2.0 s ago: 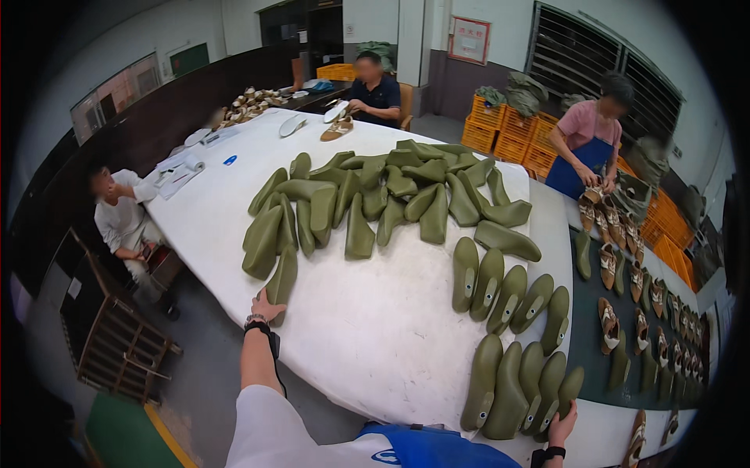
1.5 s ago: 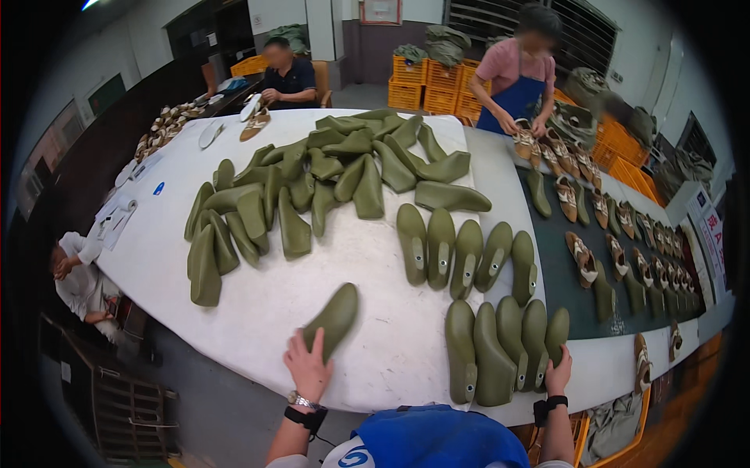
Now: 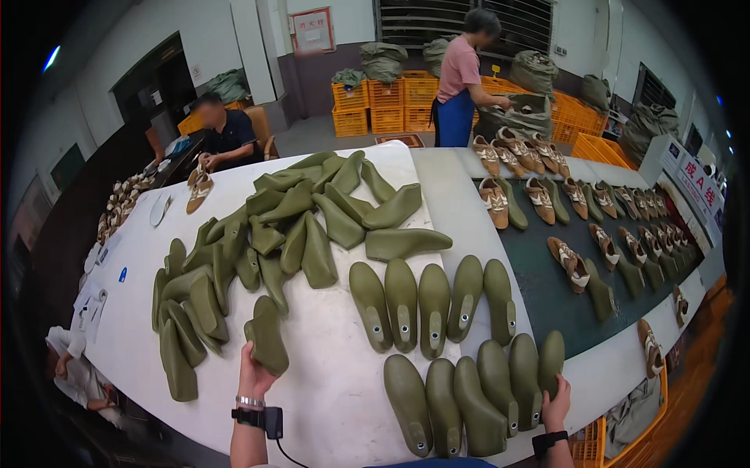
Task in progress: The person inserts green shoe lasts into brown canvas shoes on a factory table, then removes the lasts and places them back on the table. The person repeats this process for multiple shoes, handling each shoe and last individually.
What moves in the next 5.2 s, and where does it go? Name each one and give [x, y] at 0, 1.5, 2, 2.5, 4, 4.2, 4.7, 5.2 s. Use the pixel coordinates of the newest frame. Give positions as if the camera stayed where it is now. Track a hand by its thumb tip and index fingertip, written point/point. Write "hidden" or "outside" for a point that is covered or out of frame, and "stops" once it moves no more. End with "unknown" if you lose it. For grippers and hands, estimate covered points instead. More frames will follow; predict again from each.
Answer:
green shoe last: [266, 336] [295, 310] [385, 190] stops
green shoe last: [207, 307] [207, 307] [207, 307] [207, 307] [207, 297] [251, 341] [349, 325] [349, 325]
left hand: [249, 341]/[266, 335] [287, 324]/[296, 321] [337, 233]/[333, 227] [265, 273]/[236, 272] [225, 323]/[202, 309] [253, 344]/[248, 340] [281, 318]/[279, 312] [239, 309]/[229, 308]
right hand: [547, 395]/[559, 376] [547, 388]/[559, 372] [548, 386]/[558, 369] [554, 387]/[564, 372] [554, 372]/[560, 364] stops

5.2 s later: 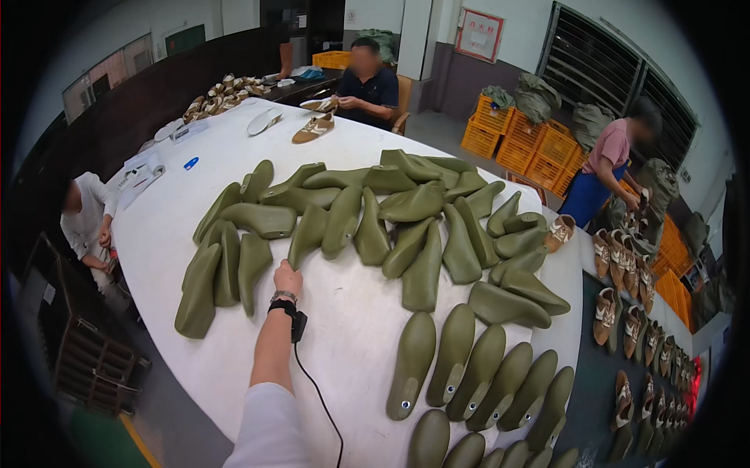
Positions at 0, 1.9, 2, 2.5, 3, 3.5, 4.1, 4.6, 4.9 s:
green shoe last: [307, 234] [383, 365] stops
green shoe last: [252, 269] [268, 318] [271, 326] [312, 404] [350, 429] [480, 241] stops
green shoe last: [198, 294] [198, 294] [198, 294] [198, 294] [198, 294] [198, 294] [225, 320] [357, 458] [376, 462]
left hand: [300, 272]/[290, 265] [246, 330]/[239, 321] [239, 331]/[237, 327] [270, 373]/[276, 373] [284, 423]/[301, 416] [384, 277]/[365, 253] [232, 330]/[226, 326] [314, 462]/outside outside/[356, 459]
right hand: outside outside outside outside outside outside outside outside outside/[566, 467]

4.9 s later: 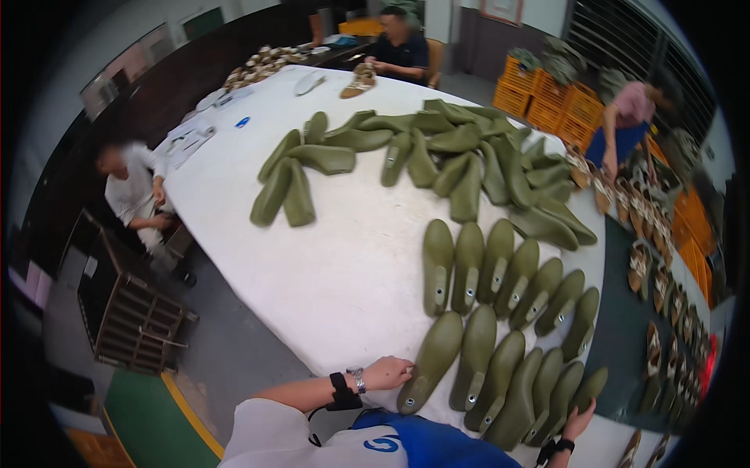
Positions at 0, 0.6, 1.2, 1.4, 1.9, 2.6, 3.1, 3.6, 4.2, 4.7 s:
green shoe last: [298, 195] [301, 191] [369, 271] [388, 292] [396, 302] stops
green shoe last: [323, 158] [323, 158] [323, 158] [323, 158] [323, 158] [318, 182] [332, 298] [346, 304] stops
green shoe last: [359, 139] [359, 139] [359, 139] [359, 139] [359, 139] [359, 139] [359, 139] [359, 139] [359, 139] [372, 149]
left hand: [411, 374]/[410, 364] [315, 209]/[288, 200] [358, 311]/[355, 279] [391, 340]/[390, 313] [309, 202]/[302, 184] [346, 207]/[339, 207] [358, 340]/[350, 341] [318, 274]/[319, 253] [293, 195]/[283, 176] [290, 194]/[282, 175]
right hand: [576, 410]/[594, 398] [579, 415]/[598, 402] [578, 407]/[596, 395] [576, 407]/[595, 395] [575, 417]/[593, 402] [573, 427]/[589, 414] [582, 405]/[600, 394] [455, 382]/[458, 367] [334, 199]/[337, 197] [335, 144]/[344, 148]

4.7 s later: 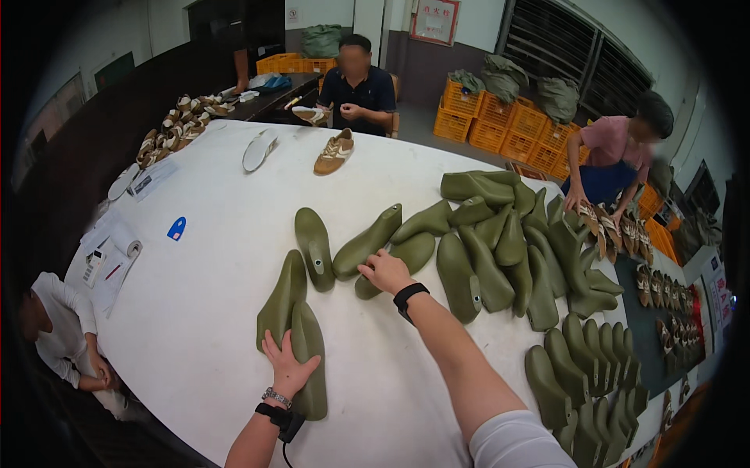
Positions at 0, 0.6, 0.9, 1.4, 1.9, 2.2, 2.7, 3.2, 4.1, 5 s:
green shoe last: [308, 360] [309, 362] [309, 362] [308, 363] [308, 358] [386, 311] [438, 287] stops
green shoe last: [281, 302] [282, 299] [283, 299] [283, 299] [286, 297] [370, 253] [416, 223] [402, 216] stops
green shoe last: [402, 260] [414, 422] outside outside outside outside hidden hidden [521, 429] [585, 444]
green shoe last: [366, 242] [364, 246] [370, 289] [415, 429] [415, 429] [415, 429] [415, 429] [415, 429] [422, 461] outside
green shoe last: [314, 247] [314, 247] [314, 247] [313, 241] [394, 343] [444, 400] [445, 400] [446, 400] [433, 437] [433, 437]
left hand: [319, 362]/[287, 332] [318, 368]/[288, 338] [315, 367]/[287, 338] [314, 366]/[287, 338] [316, 357]/[290, 330] [394, 307]/[372, 279] [455, 248]/[442, 210] [429, 230]/[430, 215] outside/[421, 463] outside
right hand: [362, 272]/[372, 271] [370, 246]/[361, 237] [377, 306]/[360, 290] [306, 258]/[318, 242] [419, 368]/[409, 345] [473, 431]/[462, 411] [469, 433]/[457, 413] [465, 433]/[455, 413] [554, 441]/[546, 436] outside/[512, 467]

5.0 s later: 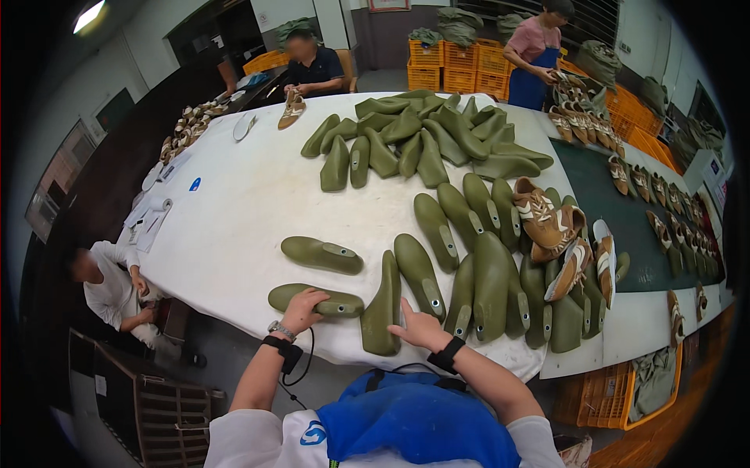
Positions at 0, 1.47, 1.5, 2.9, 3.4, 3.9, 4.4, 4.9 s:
green shoe last: [382, 307] [396, 299] [421, 305] [603, 332] [598, 341] [600, 335] [600, 331] [607, 327]
green shoe last: [315, 302] [613, 366] [616, 374] [650, 257] [647, 242] [654, 242] [668, 237] [668, 237]
green shoe last: [621, 266] [621, 266] [621, 266] [621, 266] [621, 266] [621, 266] [621, 271] [609, 242]
left hand: [320, 316]/[326, 296] [379, 315]/[400, 296] [400, 316]/[430, 295] [605, 352]/[604, 355] [607, 370]/[590, 352] [606, 358]/[594, 336] [603, 355]/[590, 331] [610, 350]/[597, 328]
right hand: [392, 330]/[406, 302] [613, 404]/[601, 383] [616, 407]/[603, 388] [661, 259]/[654, 262] [641, 255]/[649, 251] [652, 263]/[655, 260] [614, 280]/[608, 278] [614, 270]/[611, 269]

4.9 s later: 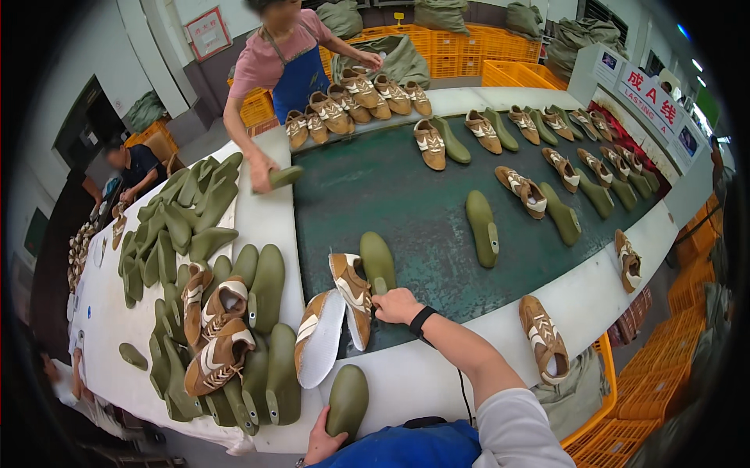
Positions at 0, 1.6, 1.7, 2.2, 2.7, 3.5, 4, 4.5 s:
green shoe last: [347, 404] [344, 397] [344, 397] [338, 400] [335, 399] [339, 397] [336, 452] [336, 452]
green shoe last: [377, 266] [389, 271] [389, 271] [416, 257] [427, 252] stops
brown shoe with white stripes: [544, 338] [447, 194] [456, 196] stops
brown shoe with white stripes: [353, 297] [353, 297] [353, 297] [353, 297] [367, 291] [376, 235] [380, 342] [384, 399]
left hand: [349, 435]/[328, 406] [347, 434]/[325, 408] [346, 435]/[325, 409] [349, 431]/[328, 406] [348, 431]/[328, 405] [348, 433]/[327, 408] [359, 371]/[347, 352] [375, 417]/[364, 401]
right hand: [380, 310]/[379, 306] [444, 238]/[442, 216] [403, 268]/[402, 246] [431, 278]/[419, 265] [357, 252]/[358, 259] [392, 268]/[389, 258] [380, 419]/[372, 413] [398, 411]/[392, 401]

